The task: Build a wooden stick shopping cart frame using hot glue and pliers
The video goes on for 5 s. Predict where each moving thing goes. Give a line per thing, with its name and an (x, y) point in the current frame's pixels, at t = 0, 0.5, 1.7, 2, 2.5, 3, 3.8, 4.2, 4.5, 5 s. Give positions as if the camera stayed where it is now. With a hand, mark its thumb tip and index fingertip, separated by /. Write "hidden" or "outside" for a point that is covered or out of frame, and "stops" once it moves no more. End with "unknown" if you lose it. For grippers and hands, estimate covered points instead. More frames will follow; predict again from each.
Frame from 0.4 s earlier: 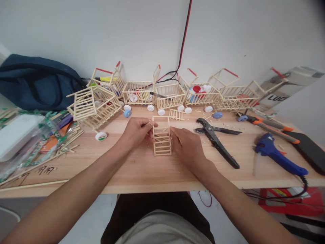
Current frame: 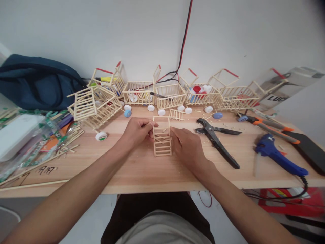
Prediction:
ladder-shaped wooden stick frame: (162, 136) (162, 136) (155, 117) (154, 115) (154, 117) (149, 124) (149, 122) (142, 116) (139, 113) (143, 120)
left hand: (157, 124)/(159, 129) (156, 124)/(159, 128) (145, 105)/(149, 110) (145, 105)/(149, 110) (145, 105)/(149, 111) (145, 110)/(144, 116) (143, 104)/(142, 112) (136, 100)/(135, 106) (131, 97)/(130, 103) (138, 102)/(137, 110)
right hand: (173, 133)/(170, 138) (173, 133)/(169, 137) (166, 113)/(159, 113) (166, 114)/(160, 116) (166, 115)/(160, 116) (171, 112)/(164, 108) (172, 117)/(165, 116) (168, 127)/(161, 126) (161, 135)/(160, 135) (170, 128)/(170, 131)

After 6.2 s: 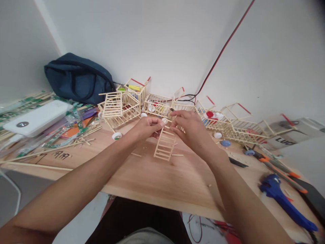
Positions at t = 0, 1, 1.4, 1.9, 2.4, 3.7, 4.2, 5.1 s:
ladder-shaped wooden stick frame: (166, 142) (167, 141) (168, 141) (165, 141) (157, 121) (158, 121) (162, 131) (163, 132)
short wooden stick: (136, 155) (136, 155) (136, 155) (136, 155) (136, 155) hidden (166, 145) (165, 146)
left hand: (171, 124)/(163, 130) (169, 128)/(163, 130) (170, 129)/(164, 130) (169, 129)/(162, 130) (155, 110)/(151, 114) (155, 109)/(150, 113) (157, 118)/(156, 120) (158, 118)/(156, 121)
right hand: (173, 127)/(173, 130) (194, 117)/(187, 122) (182, 127)/(177, 133) (171, 128)/(170, 128) (179, 148)/(177, 152) (135, 152)/(130, 151) (171, 146)/(170, 148) (170, 147)/(169, 145)

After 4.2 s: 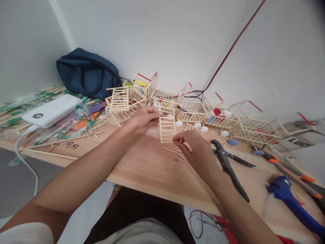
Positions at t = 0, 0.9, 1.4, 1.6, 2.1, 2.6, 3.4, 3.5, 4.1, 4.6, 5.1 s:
ladder-shaped wooden stick frame: (168, 126) (169, 128) (168, 125) (168, 129) (170, 136) (169, 136) (169, 136) (169, 136) (168, 129) (164, 118) (167, 123)
short wooden stick: (172, 140) (170, 141) (163, 165) (165, 167) (167, 151) (166, 150) (181, 149) stops
left hand: (163, 113)/(162, 115) (163, 114)/(162, 116) (164, 113)/(162, 115) (165, 117)/(163, 118) (167, 126)/(165, 127) (166, 125)/(164, 127) (168, 126)/(164, 127) (167, 126)/(164, 127) (166, 117)/(164, 118) (159, 105)/(158, 106) (163, 110)/(161, 110)
right hand: (177, 141)/(175, 143) (176, 142)/(174, 140) (169, 165)/(168, 165) (171, 165)/(171, 169) (173, 150)/(173, 153) (169, 150)/(171, 152) (173, 146)/(173, 150) (171, 154)/(172, 156) (199, 148)/(198, 148) (185, 150)/(185, 151) (229, 137)/(224, 136)

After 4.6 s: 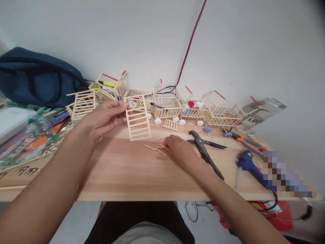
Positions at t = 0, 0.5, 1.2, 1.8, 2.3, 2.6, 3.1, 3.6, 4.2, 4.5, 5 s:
ladder-shaped wooden stick frame: (138, 119) (142, 124) (146, 131) (147, 137) (147, 141) (148, 143) (148, 144) (145, 136) stops
longer thin wooden stick: hidden hidden hidden (211, 122) (179, 134) (162, 129) (165, 128) (185, 128) (190, 124) (192, 124) (198, 124)
left hand: (130, 107)/(128, 108) (135, 111)/(134, 112) (143, 119)/(141, 119) (146, 126)/(144, 126) (148, 128)/(144, 130) (150, 129)/(146, 131) (150, 130)/(146, 132) (145, 124)/(141, 125) stops
right hand: (166, 146)/(167, 148) (203, 127)/(199, 126) (203, 133)/(203, 133) (211, 127)/(209, 130) (179, 133)/(179, 138) (168, 132)/(167, 135) (172, 129)/(170, 128) (194, 132)/(192, 133) (197, 129)/(195, 129) (200, 128)/(197, 128) (196, 130)/(195, 131)

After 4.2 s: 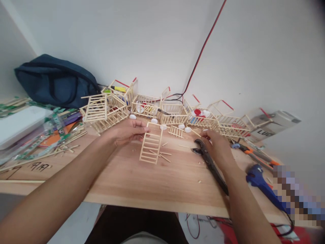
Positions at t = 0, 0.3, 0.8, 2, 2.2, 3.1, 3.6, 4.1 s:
ladder-shaped wooden stick frame: (151, 144) (151, 143) (151, 142) (153, 150) (153, 151) (154, 147) stops
longer thin wooden stick: (196, 132) (198, 132) (204, 133) (166, 134) (164, 134) (168, 137) (166, 132) (164, 132)
left hand: (152, 131)/(149, 131) (153, 130)/(149, 130) (152, 130)/(148, 130) (157, 138)/(153, 137) (157, 138)/(154, 136) (156, 134)/(151, 133) (156, 134)/(152, 134) (157, 137)/(154, 135)
right hand: (203, 138)/(200, 138) (206, 137)/(203, 137) (202, 139)/(201, 139) (177, 138)/(174, 139) (174, 138)/(172, 139) (181, 135)/(179, 138) (175, 137)/(176, 141) (173, 136)/(175, 141)

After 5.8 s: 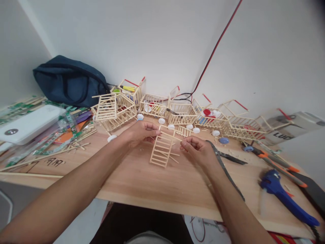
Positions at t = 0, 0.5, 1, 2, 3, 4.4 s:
ladder-shaped wooden stick frame: (162, 147) (161, 147) (163, 146) (167, 145) (167, 147) (172, 166)
longer thin wooden stick: (171, 136) (173, 135) (204, 137) (201, 174) stops
left hand: (164, 134)/(160, 133) (165, 134)/(160, 135) (164, 133)/(159, 133) (166, 132)/(162, 132) (169, 143)/(164, 139) (176, 155)/(174, 153)
right hand: (181, 142)/(182, 146) (184, 141)/(184, 145) (211, 133)/(218, 142) (178, 146)/(177, 150) (176, 149)/(176, 152) (185, 142)/(184, 151)

